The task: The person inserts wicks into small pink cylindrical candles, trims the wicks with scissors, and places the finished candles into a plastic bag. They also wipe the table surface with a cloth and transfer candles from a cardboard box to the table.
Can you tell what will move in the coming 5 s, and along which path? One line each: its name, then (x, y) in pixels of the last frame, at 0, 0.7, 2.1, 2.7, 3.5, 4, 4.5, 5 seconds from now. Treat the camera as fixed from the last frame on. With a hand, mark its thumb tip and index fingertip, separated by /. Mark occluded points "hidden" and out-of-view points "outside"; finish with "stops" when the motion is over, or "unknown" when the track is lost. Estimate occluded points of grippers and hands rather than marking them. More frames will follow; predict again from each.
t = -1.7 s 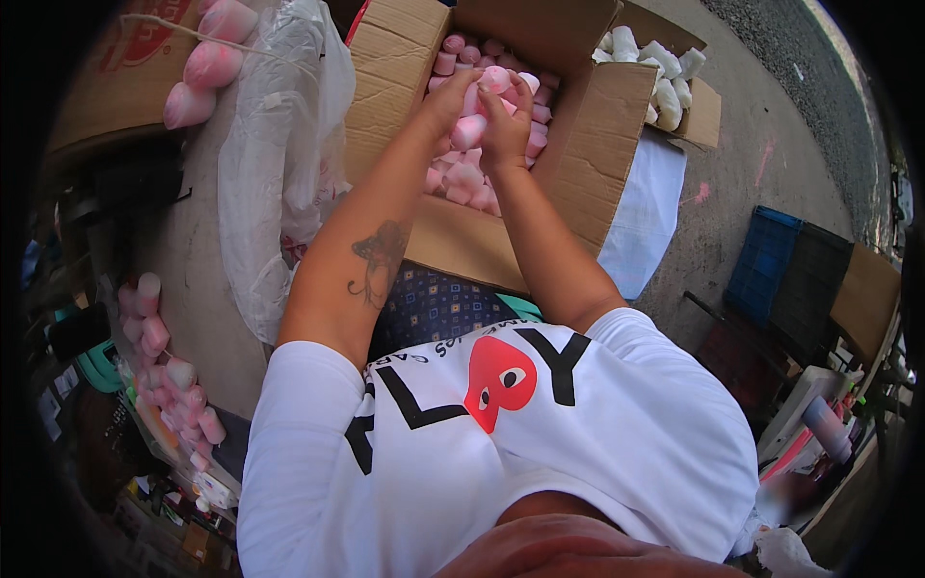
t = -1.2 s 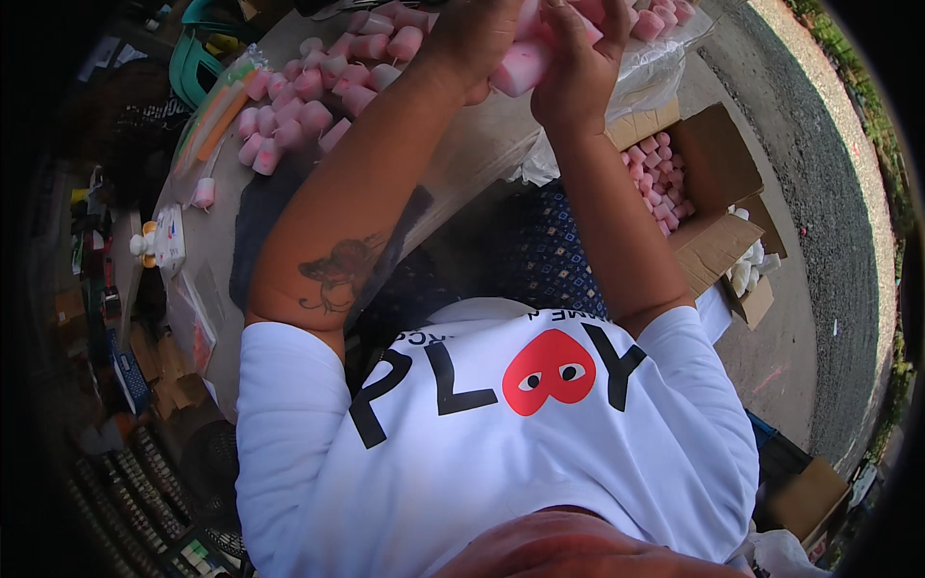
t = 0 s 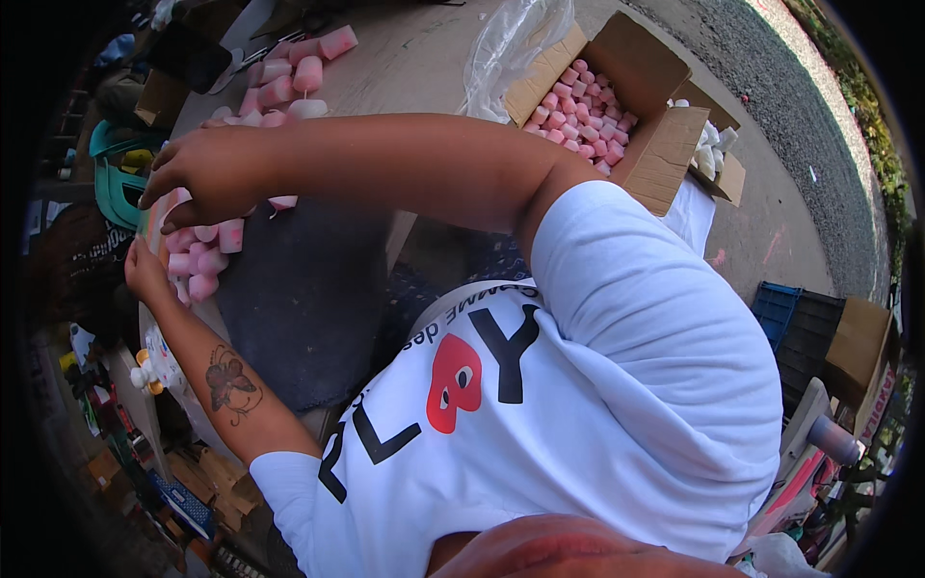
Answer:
handful of pink candles: hidden (567, 95) (552, 103) (547, 110) (594, 10) (192, 179) hidden hidden
left hand: (140, 230)/(141, 234) (563, 117)/(550, 125) (535, 96)/(534, 114) (538, 103)/(547, 115) (562, 1)/outside (187, 185)/(176, 180) (242, 56)/(244, 15) (563, 112)/(545, 119)
right hand: (178, 221)/(165, 203) (586, 79)/(589, 79) (557, 92)/(560, 83) (539, 106)/(548, 105) outside (182, 191)/(183, 143) (577, 29)/(584, 21) (591, 124)/(612, 136)

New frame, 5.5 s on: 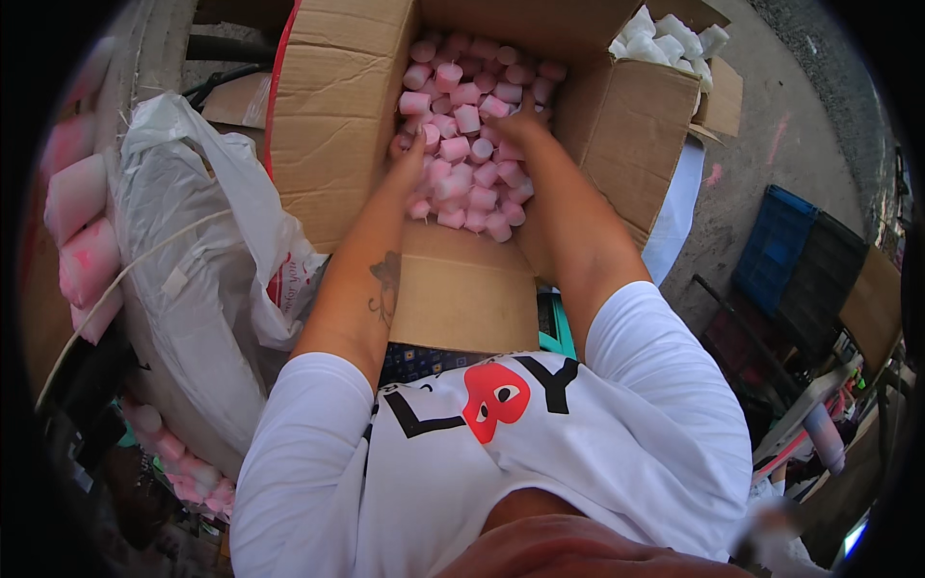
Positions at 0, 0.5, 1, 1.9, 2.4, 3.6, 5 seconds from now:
handful of pink candles: (462, 136) (465, 138) (469, 140) (451, 147) (450, 126) (208, 514) hidden
left hand: (422, 130)/(404, 133) (433, 133)/(422, 134) (438, 132)/(431, 129) (432, 120)/(431, 129) (434, 105)/(458, 116) (195, 521)/(189, 496) (432, 144)/(416, 134)
right hand: (482, 119)/(531, 90) (488, 104)/(528, 95) (492, 103)/(512, 100) (468, 126)/(473, 124) (452, 119)/(458, 116) (205, 522)/(185, 501) (510, 57)/(520, 52)

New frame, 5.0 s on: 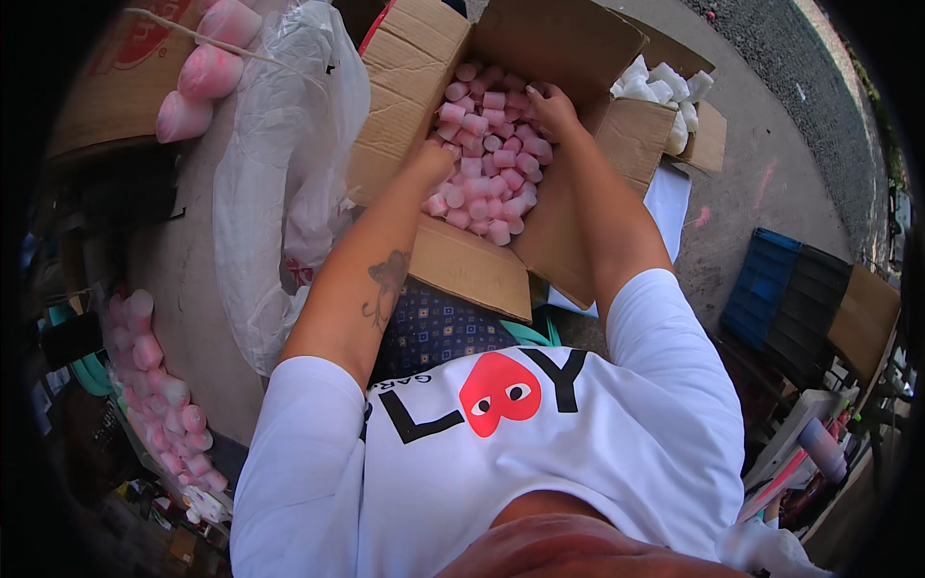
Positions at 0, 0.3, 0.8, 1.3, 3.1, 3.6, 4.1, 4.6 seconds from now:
handful of pink candles: (480, 127) (474, 126) (467, 130) (463, 148) hidden hidden hidden hidden
left hand: (457, 147)/(442, 141) (452, 118)/(434, 117) (446, 105)/(445, 118) (453, 124)/(464, 130) (60, 418)/(50, 381) (476, 149)/(449, 154) (478, 159)/(467, 169) (468, 155)/(466, 167)
right hand: (526, 87)/(535, 87) (497, 92)/(502, 98) (473, 101)/(491, 95) (473, 118)/(468, 121) (136, 372)/(128, 319) (504, 152)/(540, 156) (479, 191)/(511, 170) (489, 186)/(521, 177)

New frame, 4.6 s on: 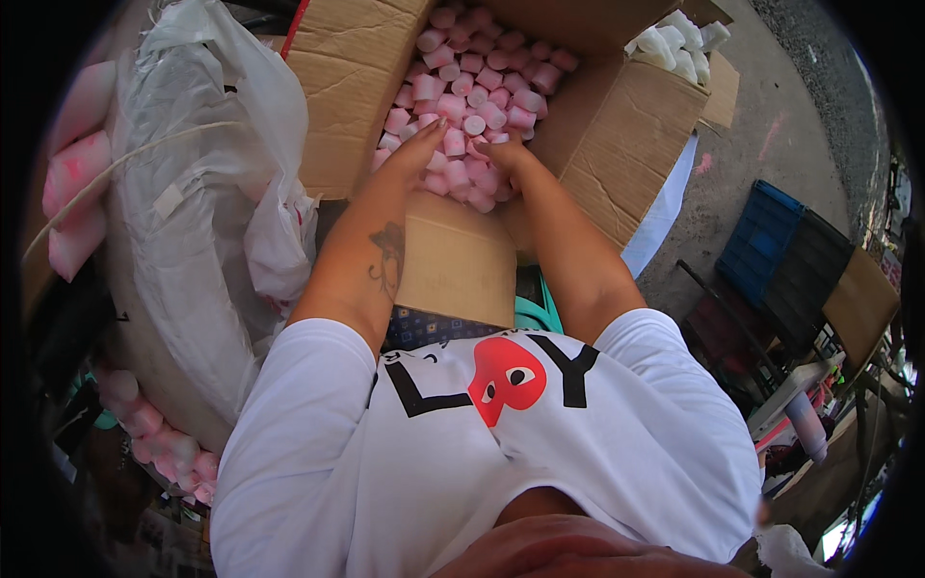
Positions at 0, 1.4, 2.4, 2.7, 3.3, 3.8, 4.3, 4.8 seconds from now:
handful of pink candles: (460, 142) (451, 131) (195, 527) (178, 477) (194, 465) hidden hidden hidden
left hand: (446, 114)/(444, 123) (442, 104)/(458, 117) (177, 545)/(164, 523) (174, 497)/(163, 483) (181, 488)/(168, 486) (233, 459)/(205, 474) (332, 422)/(292, 394) (430, 95)/(412, 87)
right hand: (472, 142)/(508, 127) (453, 118)/(446, 113) (188, 544)/(169, 533) (188, 497)/(160, 482) (187, 485)/(141, 472) (213, 534)/(187, 532) (497, 107)/(521, 98) (459, 107)/(491, 93)

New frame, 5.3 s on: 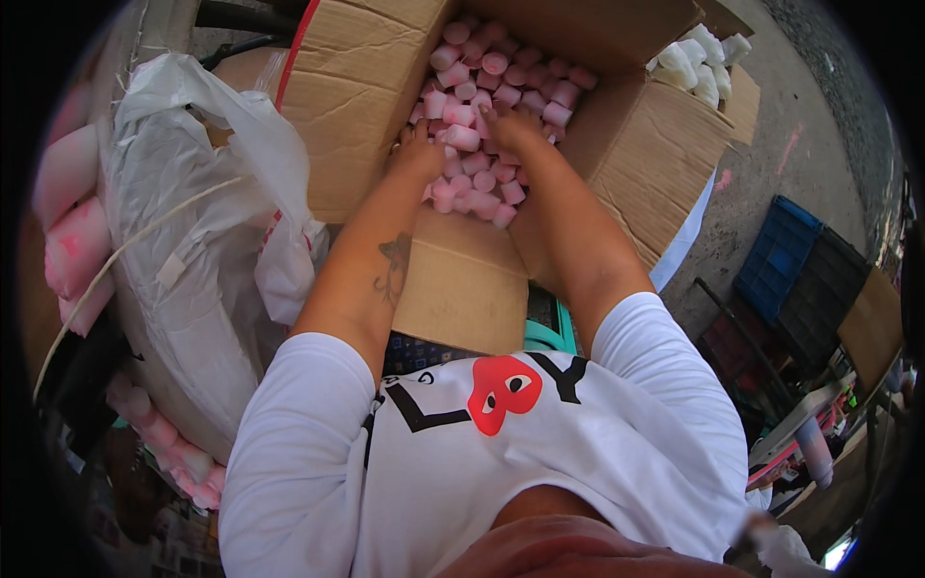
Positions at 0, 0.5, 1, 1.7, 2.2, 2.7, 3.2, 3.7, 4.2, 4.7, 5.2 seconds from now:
handful of pink candles: (461, 133) (473, 138) (462, 139) (458, 136) (459, 114) (381, 104) (159, 468) (167, 428) hidden hidden hidden
handful of pink candles: hidden hidden hidden hidden hidden hidden hidden hidden hidden (475, 79) (476, 99)
left hand: (445, 134)/(421, 119) (452, 118)/(428, 118) (451, 113)/(441, 107) (444, 110)/(450, 110) (455, 100)/(451, 97) (520, 524)/(279, 360) (139, 483)/(127, 472) (121, 413)/(115, 384) (366, 335)/(352, 305) (434, 81)/(422, 81) (422, 94)/(422, 100)
right hand: (485, 108)/(504, 105) (479, 102)/(489, 105) (460, 119)/(469, 115) (447, 125)/(459, 114) (462, 111)/(464, 111) (552, 444)/(594, 337) (146, 488)/(132, 466) (140, 442)/(116, 423) (432, 173)/(450, 140) (480, 21)/(484, 27) (481, 46)/(486, 54)

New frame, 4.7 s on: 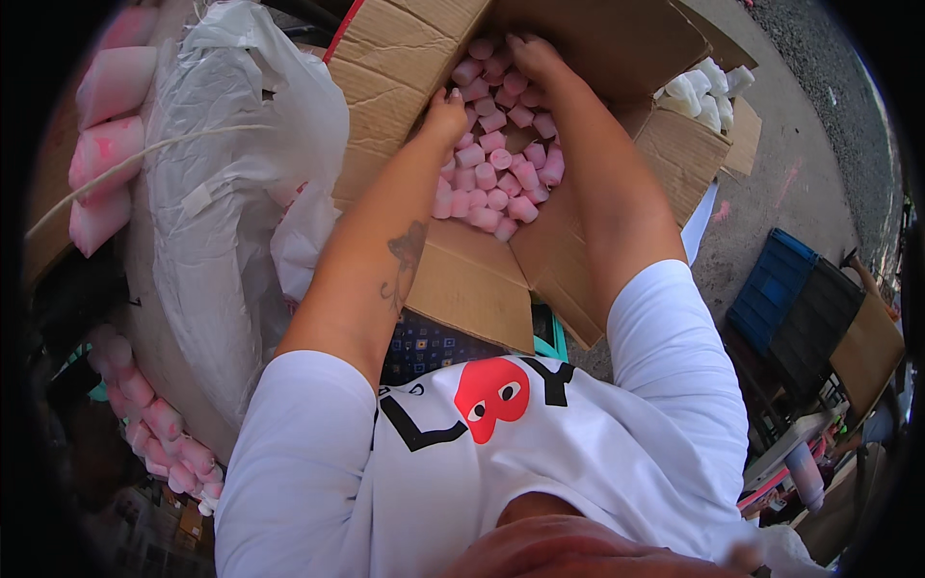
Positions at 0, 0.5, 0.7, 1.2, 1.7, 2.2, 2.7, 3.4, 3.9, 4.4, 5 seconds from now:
handful of pink candles: (491, 92) (490, 111) (481, 116) (481, 113) (473, 115) (458, 125) (482, 108) (196, 560) (196, 510) (210, 481) hidden
left hand: (453, 90)/(440, 90) (440, 102)/(437, 110) (443, 99)/(438, 107) (446, 98)/(448, 110) (443, 93)/(455, 111) (440, 104)/(457, 111) (478, 80)/(489, 87) (162, 539)/(130, 497) (186, 511)/(178, 488) (190, 460)/(181, 457) (348, 358)/(313, 305)
right hand: (501, 38)/(503, 45) (499, 62)/(503, 71) (496, 66)/(493, 87) (490, 71)/(497, 85) (484, 72)/(491, 87) (451, 109)/(463, 102) (487, 97)/(484, 96) (183, 524)/(145, 507) (196, 506)/(177, 483) (206, 497)/(192, 498) (501, 126)/(517, 112)

